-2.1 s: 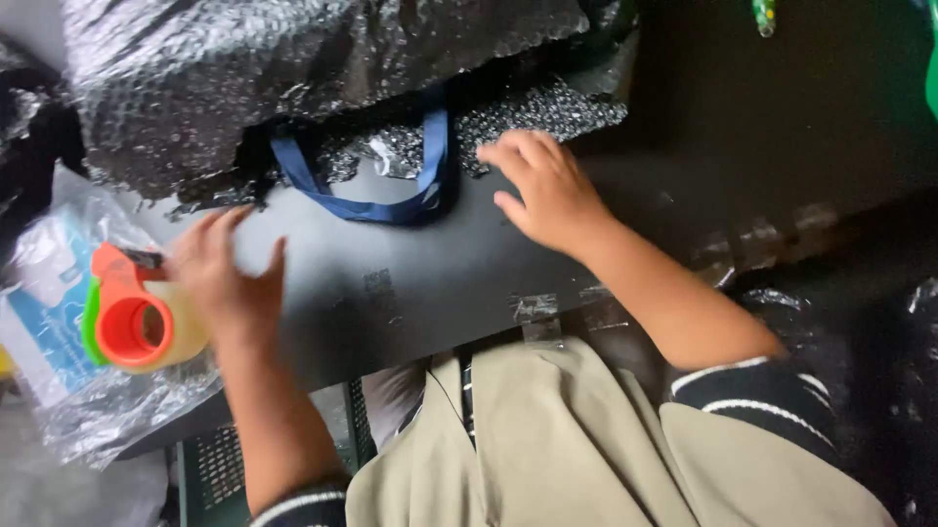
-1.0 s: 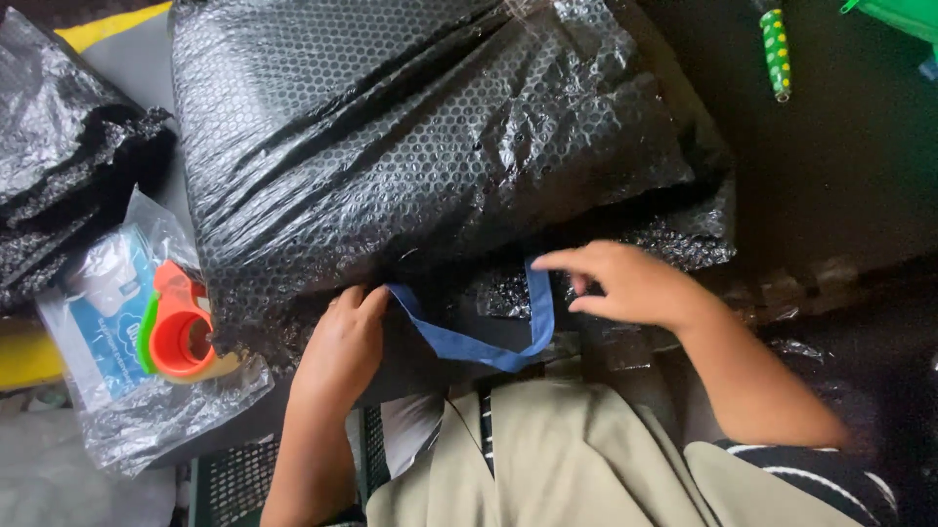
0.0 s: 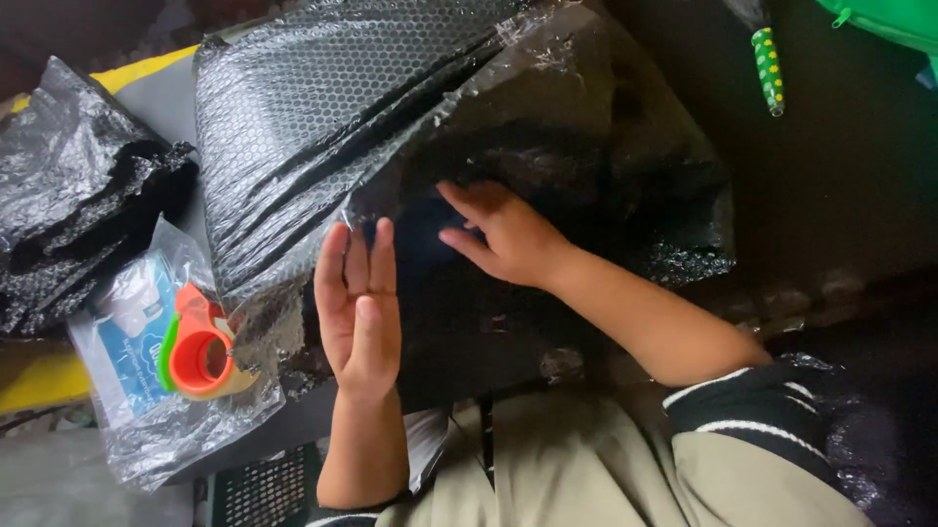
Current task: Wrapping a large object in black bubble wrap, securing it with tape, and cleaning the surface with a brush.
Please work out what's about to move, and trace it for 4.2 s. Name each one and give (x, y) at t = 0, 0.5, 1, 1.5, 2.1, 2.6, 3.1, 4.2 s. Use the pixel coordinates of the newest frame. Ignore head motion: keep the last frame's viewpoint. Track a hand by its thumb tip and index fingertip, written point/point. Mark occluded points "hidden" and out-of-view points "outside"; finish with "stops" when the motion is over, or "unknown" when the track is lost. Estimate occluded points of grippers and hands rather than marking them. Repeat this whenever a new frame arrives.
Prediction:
large package in black bubble wrap: (447, 168) (440, 172) (440, 164) (434, 168) (430, 162) (422, 163) (431, 160) (443, 165)
left hand: (363, 304)/(331, 236) (427, 339)/(424, 290) (449, 327)/(446, 299) (475, 278)/(484, 252) (465, 263)/(473, 240) (466, 275)/(472, 255) (470, 276)/(477, 259) (479, 285)/(477, 245)
right hand: (446, 239)/(437, 184) (475, 226)/(489, 182) (587, 230)/(594, 221) (561, 217)/(574, 228) (527, 237)/(527, 223) (529, 30)/outside (508, 84)/(503, 23) (501, 300)/(513, 284)

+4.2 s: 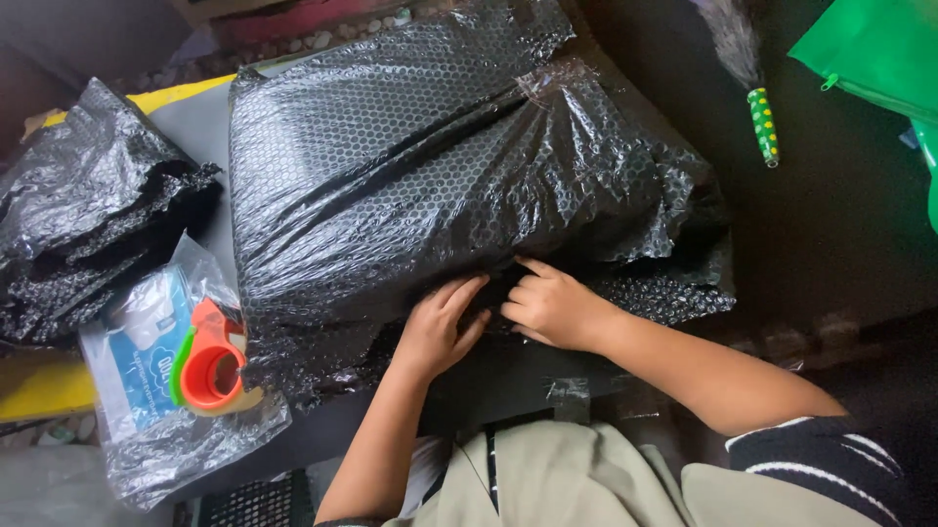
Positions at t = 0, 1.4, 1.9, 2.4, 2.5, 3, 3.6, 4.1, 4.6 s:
large package in black bubble wrap: (462, 198) (463, 198) (466, 191) (459, 188) (456, 187) (452, 183) (441, 186) stops
left hand: (488, 312)/(488, 274) (471, 303)/(484, 287) (477, 297)/(478, 283) (473, 260)/(465, 239) (472, 251)/(459, 238) (468, 245)/(453, 245) (467, 242)/(442, 229) (470, 236)/(466, 234) (470, 239)/(459, 239)
right hand: (507, 329)/(520, 313) (505, 277)/(503, 276) (501, 248)/(498, 253) (498, 243)/(498, 234) (487, 246)/(500, 224) (607, 259)/(605, 218) (610, 171)/(629, 150) (935, 320)/outside (848, 359)/(845, 361)

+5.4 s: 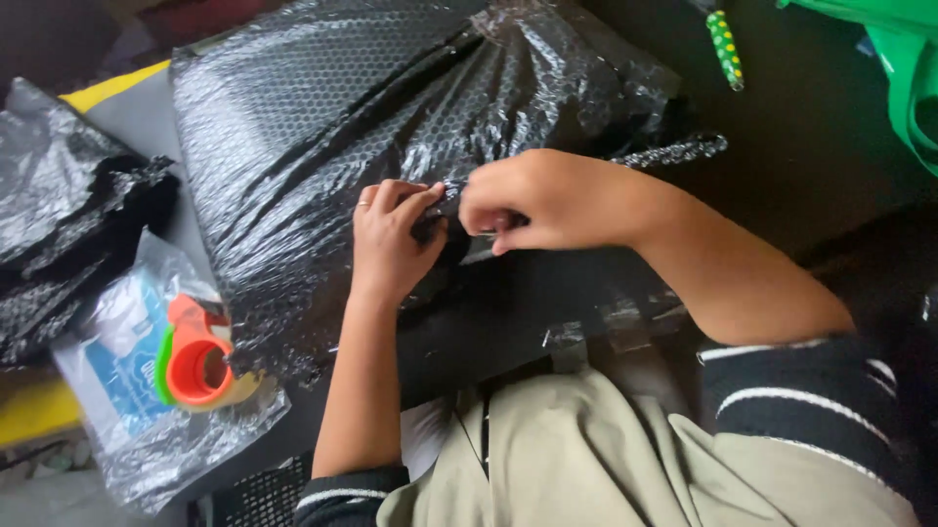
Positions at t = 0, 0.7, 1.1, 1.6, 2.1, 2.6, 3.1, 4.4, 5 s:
large package in black bubble wrap: (410, 146) (406, 145) (410, 139) (411, 132) (414, 136) (421, 116) (428, 120) (423, 123) (416, 123)
strip of clear tape: (478, 239) (430, 177) (451, 190) (454, 191) (485, 169) (520, 144) stops
left hand: (441, 225)/(438, 195) (454, 202)/(435, 197) (447, 198)/(436, 196) (358, 232)/(330, 225) (239, 306)/(242, 307) (338, 348)/(325, 320) (373, 378)/(371, 351) (374, 338)/(385, 327) (375, 299)/(353, 311)
right hand: (491, 248)/(482, 231) (464, 194)/(404, 141) (457, 210)/(444, 181) (445, 195)/(436, 180) (462, 257)/(432, 189) (448, 312)/(442, 296) (483, 322)/(442, 307) (430, 240)/(442, 240) (433, 241)/(445, 208)

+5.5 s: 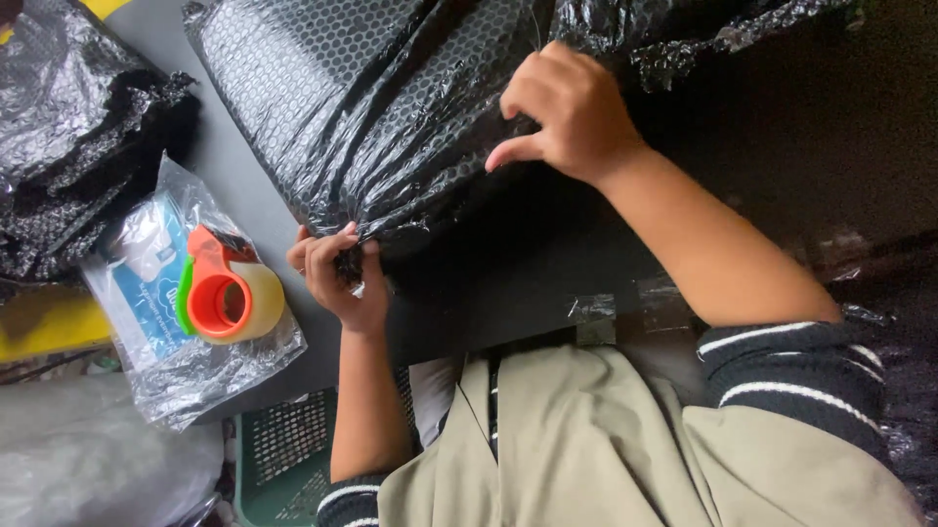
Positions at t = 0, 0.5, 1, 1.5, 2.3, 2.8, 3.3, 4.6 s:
large package in black bubble wrap: (440, 51) (432, 66) (411, 61) (406, 64) (410, 65) (404, 60) (406, 57) (450, 60)
strip of clear tape: (846, 252) (846, 252) (858, 252) (860, 230) (399, 225) (371, 215) (356, 224) (306, 168)
left hand: (364, 237)/(353, 246) (367, 239)/(354, 242) (360, 242)/(347, 245) (362, 239)/(350, 242) (371, 239)/(356, 240) (371, 242)/(357, 242) (345, 308)/(321, 279) (404, 239)/(388, 242)

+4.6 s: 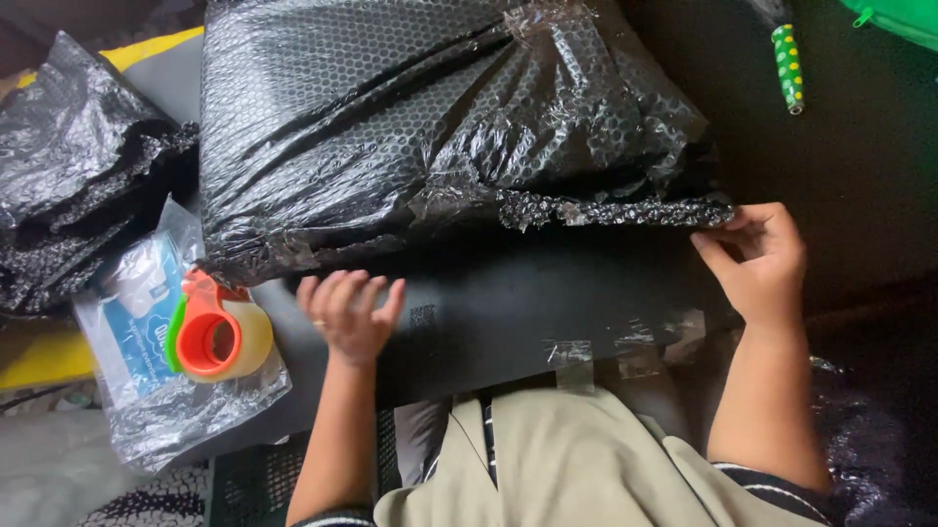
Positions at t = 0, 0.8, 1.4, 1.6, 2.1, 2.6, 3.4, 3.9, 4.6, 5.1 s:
large package in black bubble wrap: (440, 117) (447, 114) (440, 113) (419, 117) (402, 122) (400, 114) (396, 113) (393, 117) (407, 125) (380, 132)
strip of clear tape: (684, 334) (684, 334) (684, 334) (684, 334) (684, 334) (684, 334) (684, 334) (684, 334) (739, 322) (762, 295)
left hand: (392, 275)/(377, 278) (389, 258)/(384, 264) (385, 254)/(383, 263) (436, 275)/(416, 256) (564, 313)/(561, 309) (596, 313)/(584, 313) (578, 225)/(578, 214) (623, 262)/(595, 195) (654, 276)/(592, 194) (678, 238)/(583, 194)
right hand: (699, 235)/(730, 224) (717, 228)/(733, 222) (686, 198)/(674, 196) (668, 266)/(648, 262) (663, 309)/(626, 282) (563, 337)/(563, 281) (585, 218)/(624, 208) (607, 205)/(625, 187) (769, 354)/(742, 340) (781, 322)/(783, 327)

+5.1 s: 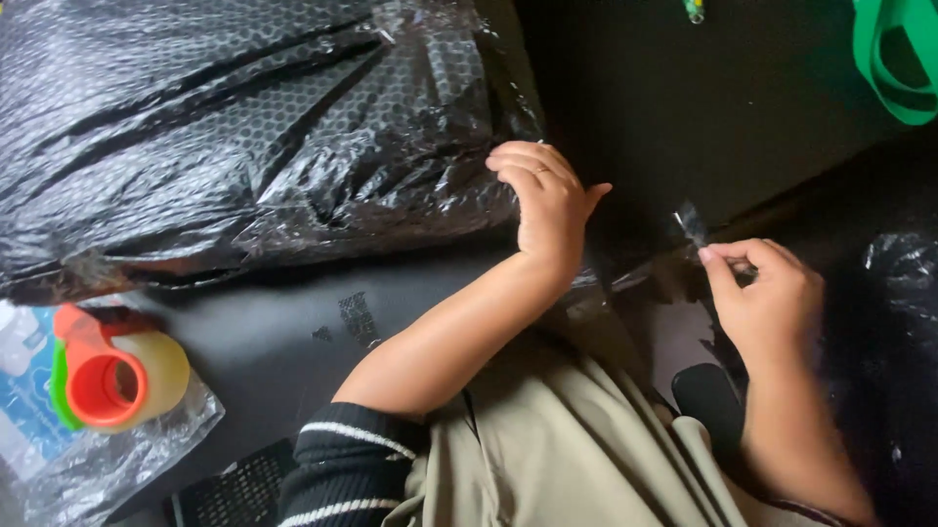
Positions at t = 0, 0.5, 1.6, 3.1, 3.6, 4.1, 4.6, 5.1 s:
large package in black bubble wrap: (256, 117) (251, 100) (261, 93) (272, 90) (277, 81) (254, 109) (223, 159) (287, 146)
strip of clear tape: (690, 227) hidden hidden (465, 192) (465, 192) hidden hidden hidden
left hand: (606, 185)/(503, 154) (547, 166)/(515, 148) (613, 175)/(600, 157) (406, 229)/(395, 228) (412, 269)/(344, 230) (448, 279)/(387, 223) (451, 355)/(406, 315) (421, 337)/(398, 318)
right hand: (710, 251)/(712, 256) (517, 260)/(536, 226) (480, 200)/(463, 200) (516, 213)/(517, 158) (544, 204)/(555, 104) (502, 255)/(491, 205) outside (457, 29)/(489, 39)

